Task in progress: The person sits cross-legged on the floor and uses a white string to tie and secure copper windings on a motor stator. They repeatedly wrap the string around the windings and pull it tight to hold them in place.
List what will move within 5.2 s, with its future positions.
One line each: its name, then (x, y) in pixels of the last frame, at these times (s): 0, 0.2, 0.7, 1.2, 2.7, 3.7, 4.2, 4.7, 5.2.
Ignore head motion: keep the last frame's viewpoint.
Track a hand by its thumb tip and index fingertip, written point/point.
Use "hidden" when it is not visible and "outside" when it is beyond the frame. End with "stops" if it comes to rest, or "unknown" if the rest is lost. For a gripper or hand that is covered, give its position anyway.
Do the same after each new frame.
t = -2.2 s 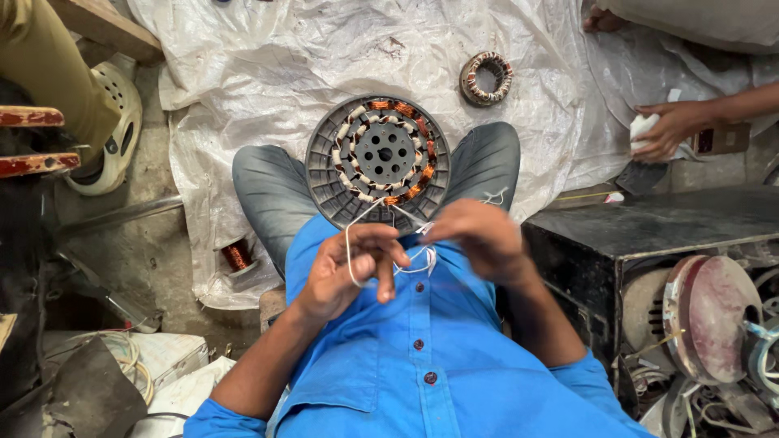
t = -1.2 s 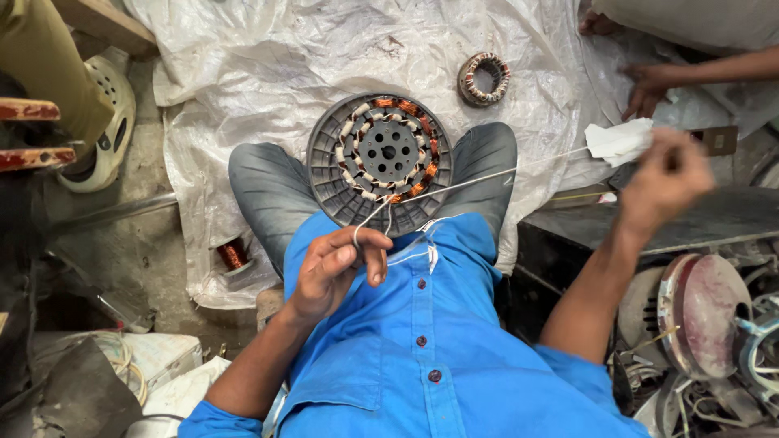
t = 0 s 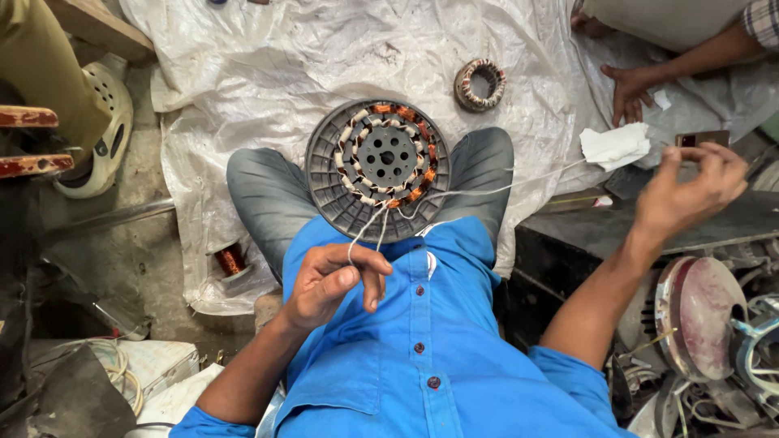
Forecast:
white string: (438, 196) (416, 211) (382, 213) (361, 218) (376, 187) (392, 173) (404, 203) (440, 202) (404, 212)
left hand: (349, 274)/(386, 270) (359, 268)/(395, 275) (357, 247)/(399, 255) (311, 198)/(319, 184) (376, 209)/(367, 203) (377, 210)/(378, 194) (378, 209)/(382, 195) stops
right hand: (660, 152)/(673, 151) (491, 191)/(502, 170) (402, 239)/(402, 221) (389, 231)/(382, 224) (380, 190)/(382, 183) (413, 169)/(432, 165) (442, 214)/(452, 210) (472, 185)/(490, 161) (408, 219)/(419, 207)

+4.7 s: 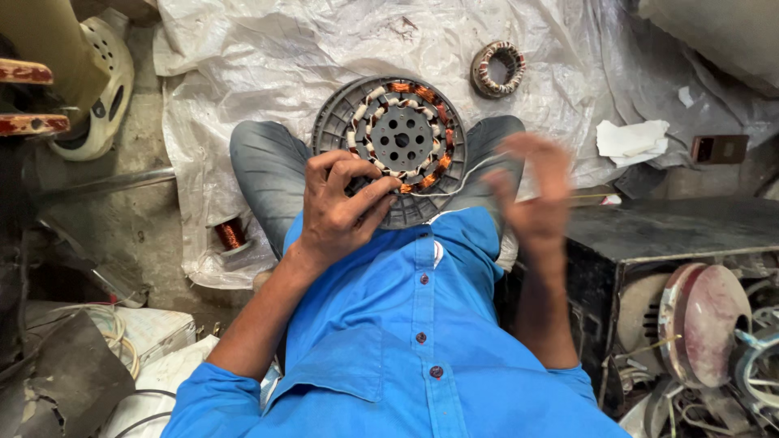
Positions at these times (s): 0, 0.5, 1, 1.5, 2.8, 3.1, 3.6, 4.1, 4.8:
white string: (453, 192) (415, 200) (405, 212) (403, 215) (446, 220) (420, 239) (425, 203) (392, 240) (389, 245)
left hand: (391, 198)/(396, 184) (390, 200)/(394, 186) (390, 201)/(392, 185) (389, 201)/(393, 185) (406, 242)/(412, 230) (417, 271)/(409, 229) (321, 244)/(326, 234) (369, 263)/(363, 266) (387, 255)/(379, 240)
right hand: (486, 177)/(507, 153) (418, 208)/(431, 196) (404, 228)/(413, 220) (399, 235)/(409, 229) (488, 201)/(493, 193) (431, 249)/(439, 238) (531, 168)/(543, 159) (424, 235)/(435, 222) (403, 251)/(412, 236)

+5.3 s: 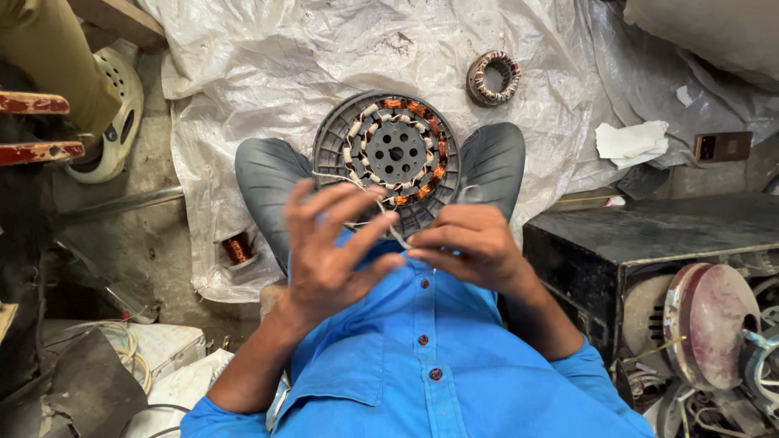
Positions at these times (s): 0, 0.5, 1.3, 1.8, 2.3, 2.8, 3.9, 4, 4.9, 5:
white string: (389, 229) (342, 209) (380, 239) (428, 230) (420, 237) (396, 211) (388, 208) (388, 208) (361, 216) (383, 209)
left hand: (400, 257)/(386, 221) (222, 206)/(185, 185) (300, 300)/(319, 297) (366, 213)/(360, 193) (403, 237)/(402, 223) (400, 233)/(394, 219) (388, 218)/(377, 210) (386, 220)/(376, 212) (335, 222)/(329, 211) (381, 229)/(377, 215)
right hand: (413, 255)/(420, 241) (439, 234)/(446, 221) (461, 195)/(462, 184) (442, 231)/(456, 219) (443, 236)/(451, 229) (406, 247)/(405, 217) (434, 186)/(445, 185) (431, 185)/(442, 184) (412, 178)/(417, 170) (410, 178)/(415, 170)

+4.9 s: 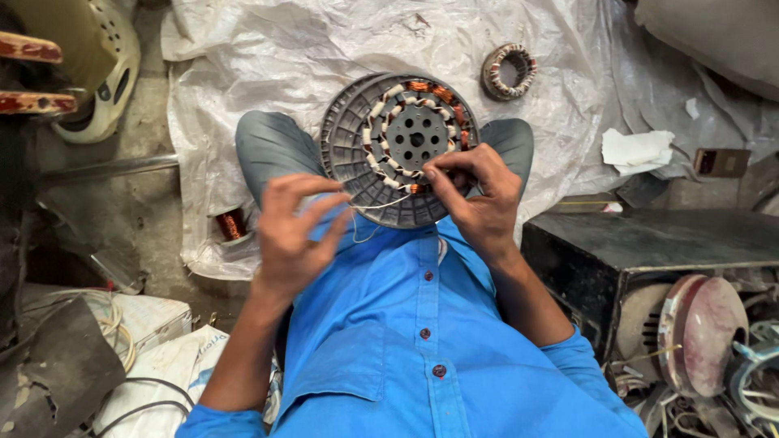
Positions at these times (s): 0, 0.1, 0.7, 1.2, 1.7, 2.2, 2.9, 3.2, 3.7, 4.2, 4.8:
white string: (375, 207) (398, 201) (420, 191) (414, 229) (400, 198) (411, 197) (473, 192) (405, 200) (409, 195) (419, 155) (424, 166)
left hand: (348, 211)/(343, 199) (394, 222)/(392, 207) (415, 219)/(419, 210) (424, 262)/(434, 245) (381, 235)/(401, 225) (384, 239)/(402, 229) (362, 258)/(394, 231) (364, 277)/(400, 244) (378, 233)/(412, 225) (400, 152)/(386, 143) (406, 200)/(409, 189)
right hand: (430, 171)/(436, 164) (428, 171)/(435, 163) (428, 172)/(438, 160) (427, 310)/(427, 275) (509, 259)/(488, 235) (500, 193)/(514, 168) (707, 146)/(736, 134) (447, 208)/(461, 198) (478, 203)/(491, 188) (431, 215)/(431, 206) (426, 220)/(432, 213)

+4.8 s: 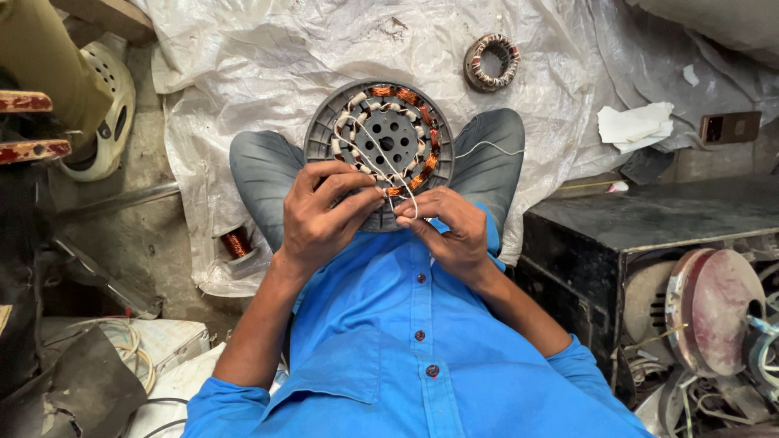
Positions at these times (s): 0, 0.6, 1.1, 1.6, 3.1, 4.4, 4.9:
white string: (392, 168) (383, 179) (380, 169) (383, 163) (407, 198) (398, 204) (396, 206)
right hand: (400, 221)/(405, 214) (394, 232)/(401, 226) (379, 186)/(388, 179) (377, 176)/(386, 165) (417, 201)/(434, 186) (402, 207)/(408, 201) (401, 218)/(407, 212)

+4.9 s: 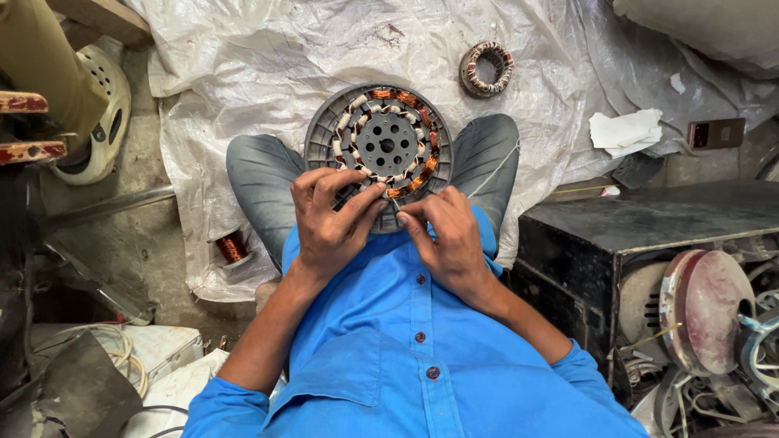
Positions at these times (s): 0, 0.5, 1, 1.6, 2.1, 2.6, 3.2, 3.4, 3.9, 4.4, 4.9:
white string: (396, 206) (393, 211) (392, 214) (393, 221) (389, 241) (423, 228) (394, 250) (392, 233) (402, 226) (337, 206) (399, 233)
left hand: (382, 204)/(380, 187) (384, 205)/(381, 191) (381, 204)/(379, 189) (383, 208)/(383, 193) (384, 237)/(393, 224) (382, 257)/(384, 246) (399, 279)/(392, 264) (306, 264)/(309, 271) (391, 280)/(377, 245) (181, 205)/(141, 188) (381, 248)/(382, 240)
right hand: (400, 218)/(406, 212) (399, 229)/(402, 220) (400, 238)/(403, 229) (399, 245)/(396, 234) (395, 264)/(395, 253) (475, 209)/(478, 198) (405, 266)/(411, 254) (478, 203)/(487, 193) (396, 270)/(401, 256) (460, 212)/(465, 200) (426, 233)/(430, 216)

